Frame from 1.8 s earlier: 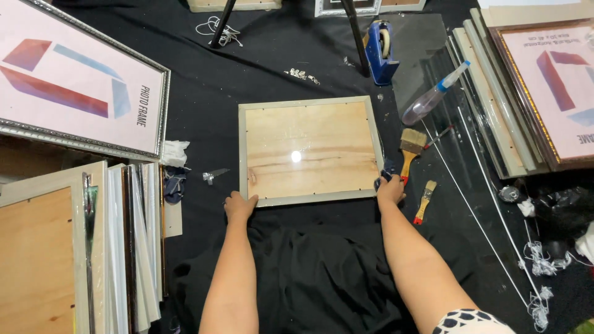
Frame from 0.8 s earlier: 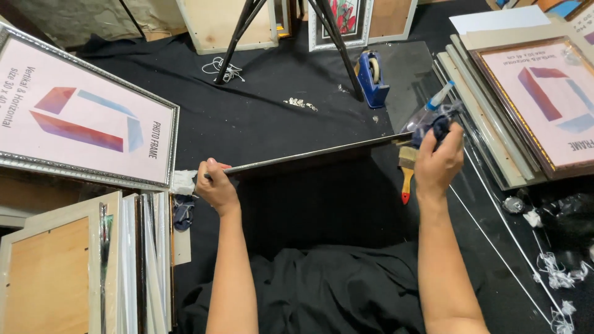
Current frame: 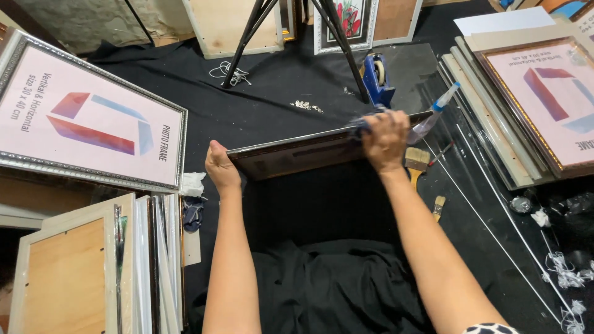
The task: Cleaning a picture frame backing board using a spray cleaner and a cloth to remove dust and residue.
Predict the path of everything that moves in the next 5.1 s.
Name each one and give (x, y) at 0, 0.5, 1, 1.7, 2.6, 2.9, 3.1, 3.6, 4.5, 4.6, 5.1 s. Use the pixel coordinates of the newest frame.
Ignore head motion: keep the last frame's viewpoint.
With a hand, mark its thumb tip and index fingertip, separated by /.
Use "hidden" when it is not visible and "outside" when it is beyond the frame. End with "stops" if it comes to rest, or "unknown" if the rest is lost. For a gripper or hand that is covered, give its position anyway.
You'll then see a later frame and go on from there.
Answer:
brown picture frame with plywood backing: (320, 151) (329, 144) (336, 153) (321, 175) (368, 144) (367, 138) (357, 135) (347, 124) (341, 127) (336, 127) (330, 141)
dark blue cleaning cloth: (369, 124) (237, 143) (427, 120) (383, 160) (428, 132) (372, 131) (301, 143) (334, 114) (314, 121) (378, 104) (413, 122)
left hand: (210, 143)/(227, 160) (211, 139)/(225, 154) (268, 148)/(258, 139) (367, 184)/(369, 181) (329, 183)/(330, 164) (335, 181)/(330, 158) (296, 175)/(287, 174) (297, 154)/(294, 140) (281, 156)/(282, 141) (283, 155)/(283, 137) (278, 169)/(259, 139)
right hand: (356, 131)/(358, 121) (237, 155)/(231, 142) (439, 119)/(439, 112) (391, 152)/(384, 157) (398, 138)/(435, 125) (340, 151)/(352, 133) (288, 170)/(280, 147) (311, 148)/(313, 118) (321, 144)/(304, 127) (369, 132)/(364, 107) (419, 131)/(432, 121)

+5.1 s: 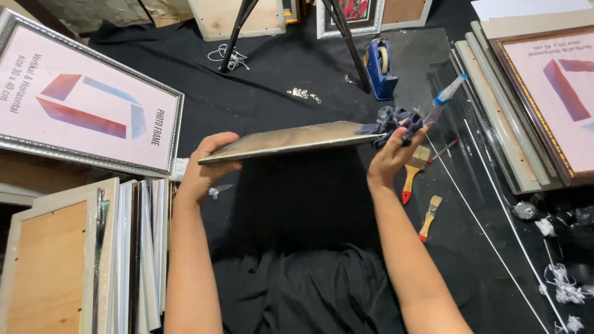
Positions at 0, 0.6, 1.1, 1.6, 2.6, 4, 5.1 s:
brown picture frame with plywood backing: (302, 142) (282, 148) (263, 146) (256, 147) (318, 143) (308, 133) (306, 132)
dark blue cleaning cloth: (396, 124) (359, 158) (331, 162) (338, 148) (383, 134) (260, 129) (361, 106)
left hand: (244, 169)/(226, 136) (332, 177)/(325, 164) (313, 176)/(297, 143) (319, 172)/(308, 159) (199, 141)/(228, 157) (184, 128)/(212, 145) (179, 125)/(213, 136)
right hand: (401, 135)/(418, 124) (353, 179)/(367, 160) (351, 168)/(350, 151) (326, 159)/(333, 145) (389, 145)/(373, 126) (255, 139)/(249, 122) (356, 114)/(346, 100)

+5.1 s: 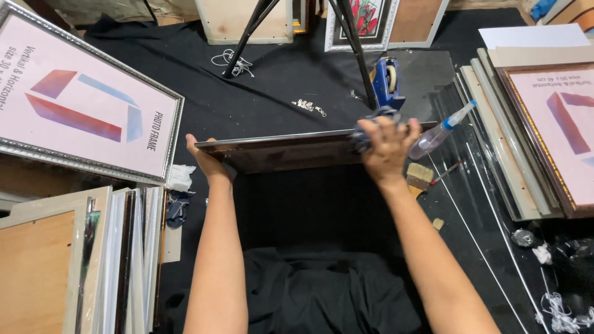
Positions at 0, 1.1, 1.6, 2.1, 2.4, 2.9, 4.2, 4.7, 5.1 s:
brown picture frame with plywood backing: (316, 150) (316, 163) (356, 143) (335, 149) (328, 150) (322, 140) (314, 148) (315, 143) (291, 132)
dark blue cleaning cloth: (373, 128) (397, 158) (465, 119) (332, 128) (328, 129) (288, 119) (443, 105) (380, 156) (404, 130)
left hand: (183, 137)/(218, 150) (334, 173)/(317, 165) (297, 157)/(293, 157) (256, 171)/(254, 170) (237, 173)/(248, 156) (213, 137)/(233, 148) (205, 124)/(227, 136) (204, 124)/(227, 134) (154, 147)/(184, 144)
right hand: (368, 136)/(359, 121) (411, 157)/(398, 160) (458, 125)/(468, 116) (310, 133)/(331, 130) (304, 133)/(326, 131) (305, 132)/(290, 110) (419, 123)/(424, 95) (381, 146)/(373, 156) (374, 129)/(389, 128)

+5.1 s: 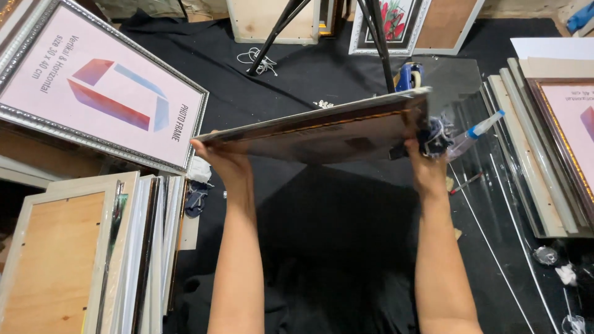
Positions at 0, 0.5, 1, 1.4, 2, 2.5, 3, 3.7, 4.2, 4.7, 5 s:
brown picture frame with plywood backing: (320, 133) (341, 156) (340, 161) (332, 155) (334, 164) (333, 192) (336, 177) (330, 182) stops
dark blue cleaning cloth: (432, 137) (341, 139) (284, 138) (355, 132) (330, 147) (457, 196) (433, 193) (383, 195) (282, 207) (306, 175) (314, 163)
left hand: (192, 138)/(218, 138) (214, 153)/(213, 153) (238, 133)/(231, 138) (245, 118)/(243, 130) (242, 131)/(240, 145) (237, 166)/(239, 176) (263, 198)/(247, 186) (262, 211)/(262, 209) (260, 214)/(255, 211) (296, 224)/(274, 189) (298, 223)/(269, 190)
right hand: (403, 135)/(416, 135) (331, 155)/(335, 143) (286, 151)/(276, 135) (361, 139)/(358, 127) (344, 150)/(331, 138) (449, 186)/(450, 188) (425, 200)/(432, 202) (367, 197)/(387, 196) (296, 223)/(284, 206) (298, 195)/(300, 179) (321, 180)/(317, 164)

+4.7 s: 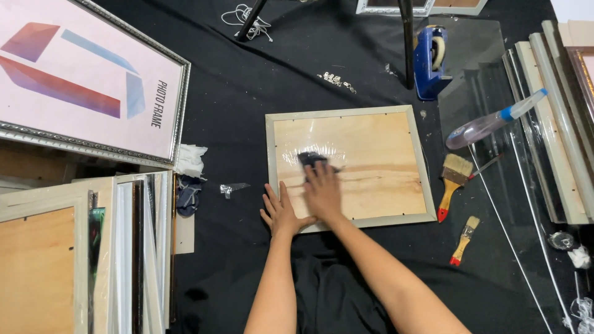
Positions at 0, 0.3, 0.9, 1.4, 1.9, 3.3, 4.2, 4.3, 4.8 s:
dark blue cleaning cloth: (315, 161) (323, 146) (284, 131) (393, 110) (284, 130) (283, 203) (369, 186) (414, 188) (335, 147)
left hand: (308, 220)/(281, 181) (309, 218)/(274, 181) (310, 217)/(277, 180) (311, 214)/(275, 177) (311, 216)/(276, 179) (255, 188)/(257, 179) (282, 185)/(270, 178) (289, 186)/(271, 177) (311, 195)/(293, 177)
right hand: (306, 184)/(308, 166) (331, 166)/(326, 147) (278, 153)/(278, 136) (380, 124)/(386, 110) (304, 142)/(294, 127) (287, 225)/(278, 215) (371, 189)/(369, 187) (412, 191)/(416, 182) (344, 161)/(340, 150)

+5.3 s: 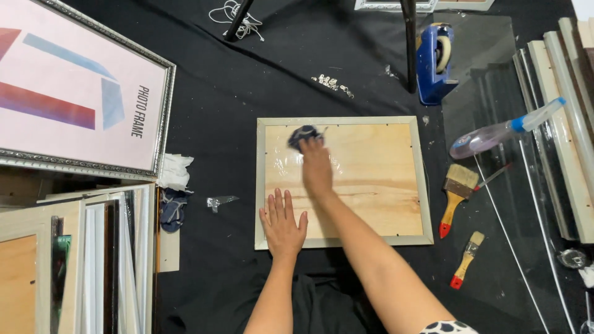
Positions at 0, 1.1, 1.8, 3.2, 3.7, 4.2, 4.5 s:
brown picture frame with plywood backing: (342, 181) (348, 185) (335, 171) (113, 87) outside (12, 105) (31, 100)
dark blue cleaning cloth: (304, 138) (432, 242) (437, 235) (109, 122) outside (199, 200) (186, 209)
left hand: (304, 213)/(287, 191) (304, 241)/(258, 216) (268, 241)/(258, 209) (157, 166)/(145, 150) outside outside outside
right hand: (306, 154)/(302, 140) (427, 212)/(438, 220) (435, 206)/(425, 185) (38, 69)/(61, 86) outside (176, 179)/(181, 156) (160, 192)/(165, 164)

